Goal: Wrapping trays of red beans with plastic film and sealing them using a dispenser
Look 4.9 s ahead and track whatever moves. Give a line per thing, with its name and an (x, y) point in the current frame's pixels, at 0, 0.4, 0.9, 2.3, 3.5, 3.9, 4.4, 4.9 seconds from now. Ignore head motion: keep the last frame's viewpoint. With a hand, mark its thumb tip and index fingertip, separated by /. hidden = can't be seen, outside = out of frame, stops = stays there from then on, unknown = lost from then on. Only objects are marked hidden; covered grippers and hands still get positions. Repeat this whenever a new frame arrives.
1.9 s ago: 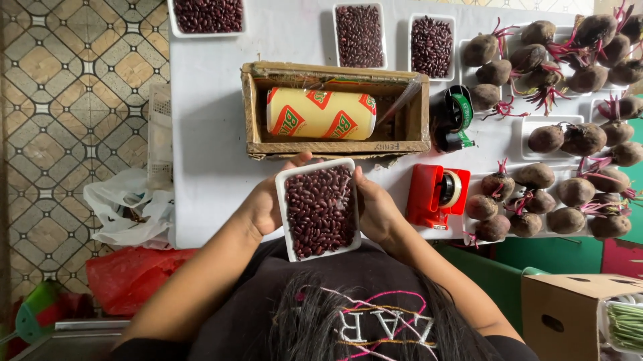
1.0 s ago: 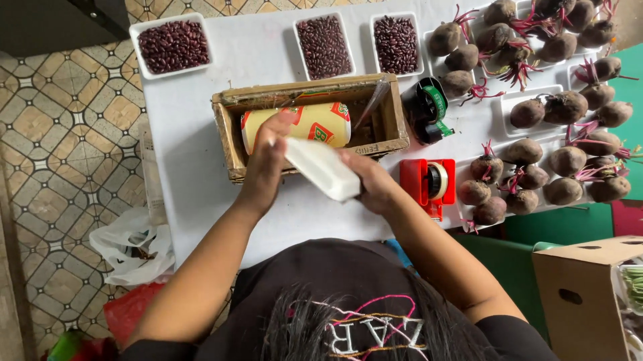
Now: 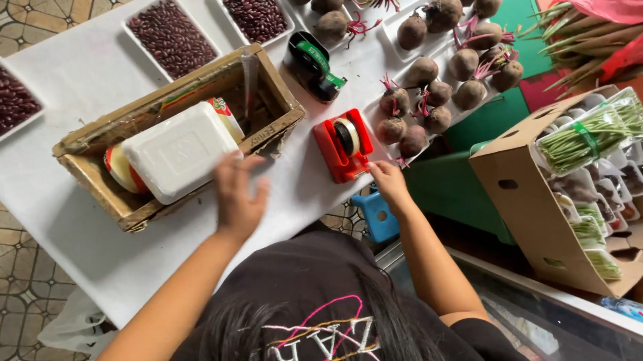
left hand: (262, 179)/(254, 165) (341, 210)/(343, 205) (363, 180)/(359, 186) (124, 154)/(121, 158) (131, 162)/(122, 168) (133, 162)/(128, 166) (132, 163)/(126, 165) (135, 165)/(115, 166)
right hand: (367, 161)/(366, 162) (362, 176)/(363, 180) (390, 239)/(390, 242) (215, 114)/(201, 96) (209, 117)/(206, 105) (217, 116)/(202, 109) (210, 118)/(189, 109) (211, 113)/(198, 117)

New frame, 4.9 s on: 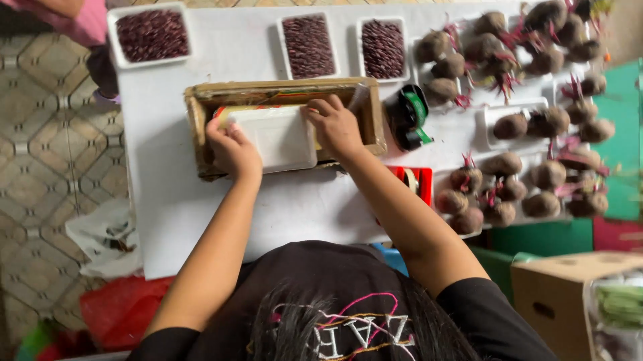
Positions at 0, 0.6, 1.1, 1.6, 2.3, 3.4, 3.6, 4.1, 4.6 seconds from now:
white foam tray of red beans: (275, 139) (275, 139) (275, 139) (275, 139) (275, 139) (275, 139) (275, 139) (276, 142) (284, 202)
left hand: (232, 127)/(218, 121) (372, 219)/(378, 211) (398, 241)/(402, 237) (413, 232)/(405, 234) (341, 181)/(337, 180) (241, 166)/(231, 169) (235, 167)/(218, 173) (261, 147)/(229, 138) (281, 173)/(298, 160)
right hand: (316, 116)/(304, 114) (419, 218)/(419, 219) (415, 248)/(413, 253) (410, 304)/(406, 306) (399, 239)/(398, 231) (318, 160)/(320, 148) (317, 158)/(321, 145) (314, 166)/(315, 155) (269, 242)/(293, 181)

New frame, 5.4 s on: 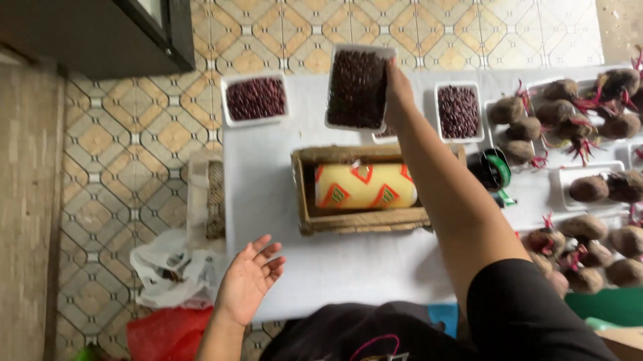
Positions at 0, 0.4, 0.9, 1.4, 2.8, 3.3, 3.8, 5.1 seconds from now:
white foam tray of red beans: (359, 88) (334, 113) (339, 113) stops
white foam tray of red beans: (255, 99) (255, 99) (256, 100) (244, 173) (389, 251) stops
left hand: (251, 244)/(269, 236) (225, 142)/(221, 140) (225, 121)/(224, 111) (215, 216)/(212, 205) outside/(601, 285) (516, 288)/(479, 200) (384, 164)/(387, 145) (384, 172)/(375, 172)
right hand: (392, 57)/(370, 75) (341, 80)/(346, 90) (287, 105)/(286, 98) (293, 164)/(296, 163) (441, 256)/(443, 246) (395, 160)/(401, 164) (385, 161)/(392, 158) (441, 257)/(440, 248)

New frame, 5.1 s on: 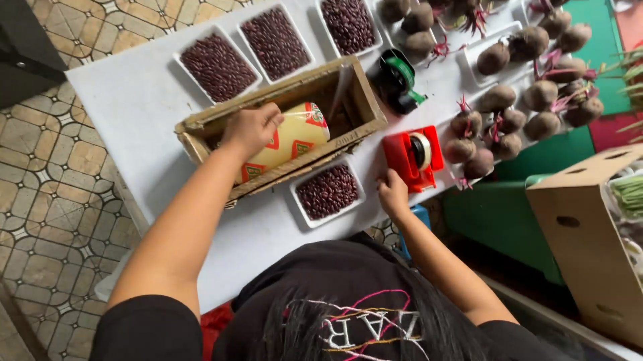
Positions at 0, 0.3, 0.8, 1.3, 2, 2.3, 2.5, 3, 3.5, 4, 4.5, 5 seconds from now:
white foam tray of red beans: (328, 193) (328, 193) (329, 193) (344, 202) (280, 152) (279, 149) (279, 149) (277, 143) (274, 143) stops
yellow roll of plastic film: (284, 138) (283, 141) (280, 139) (268, 136) (230, 160) (227, 159) (226, 158) (224, 155) stops
left hand: (283, 118)/(277, 121) (281, 112)/(278, 116) (281, 105)/(282, 112) (267, 78)/(267, 87) (254, 62)/(253, 73) (248, 50)/(249, 61) (242, 43)/(244, 53) (246, 41)/(248, 52) (229, 27)/(237, 41) (225, 7)/(228, 23) (229, 2)/(229, 14) (236, 12)/(236, 24)
right hand: (379, 180)/(376, 172) (362, 196)/(369, 186) (361, 202)/(365, 192) (378, 208)/(380, 192) (319, 165)/(323, 150) (318, 163)/(321, 147) (317, 162)/(321, 148) (315, 155)/(319, 141) (318, 146)/(328, 125) (279, 107)/(280, 108) (265, 105)/(265, 102) (280, 92)/(271, 86)

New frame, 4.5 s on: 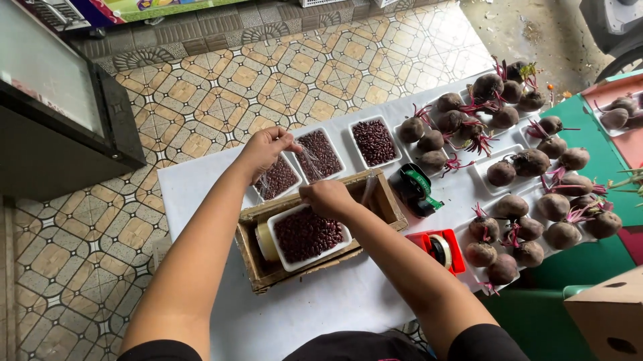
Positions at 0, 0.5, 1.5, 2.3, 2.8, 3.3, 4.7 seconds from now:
white foam tray of red beans: (308, 234) (308, 234) (308, 234) (308, 232) (310, 237) (313, 245) (313, 251)
left hand: (293, 135)/(292, 143) (297, 142)/(296, 150) (309, 157)/(306, 163) (325, 184)/(322, 189) (352, 273)/(354, 265) (343, 274)/(348, 276) (323, 289)/(336, 282)
right hand: (305, 201)/(305, 199) (319, 193)/(312, 188) (364, 225)/(357, 221) (346, 222)/(342, 224) (347, 228)/(344, 226) (360, 235)/(355, 234) (372, 248)/(369, 251)

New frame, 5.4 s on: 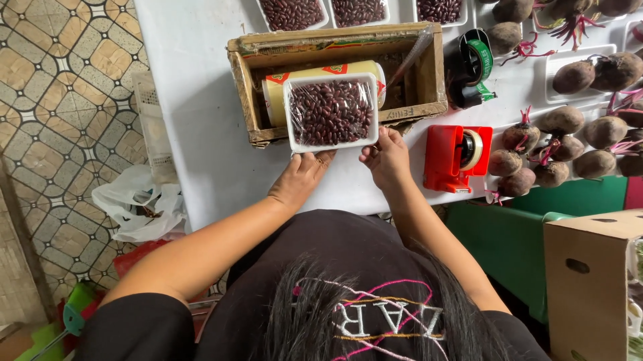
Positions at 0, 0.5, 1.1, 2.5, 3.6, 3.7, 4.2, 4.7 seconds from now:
white foam tray of red beans: (332, 112) (333, 110) (332, 112) (333, 114) (334, 72) (334, 44) outside outside
left hand: (316, 163)/(331, 151) (313, 161)/(332, 148) (296, 178)/(288, 166) (301, 158)/(297, 159) (298, 109)/(298, 96) (295, 86)/(296, 73) (285, 28)/(285, 5) (281, 36)/(269, 13)
right hand: (384, 130)/(379, 131) (375, 137)/(366, 138) (376, 136)/(374, 131) (377, 136)/(376, 130) (383, 105)/(386, 92) (387, 80)/(389, 65) (371, 17)/outside (364, 25)/(371, 5)

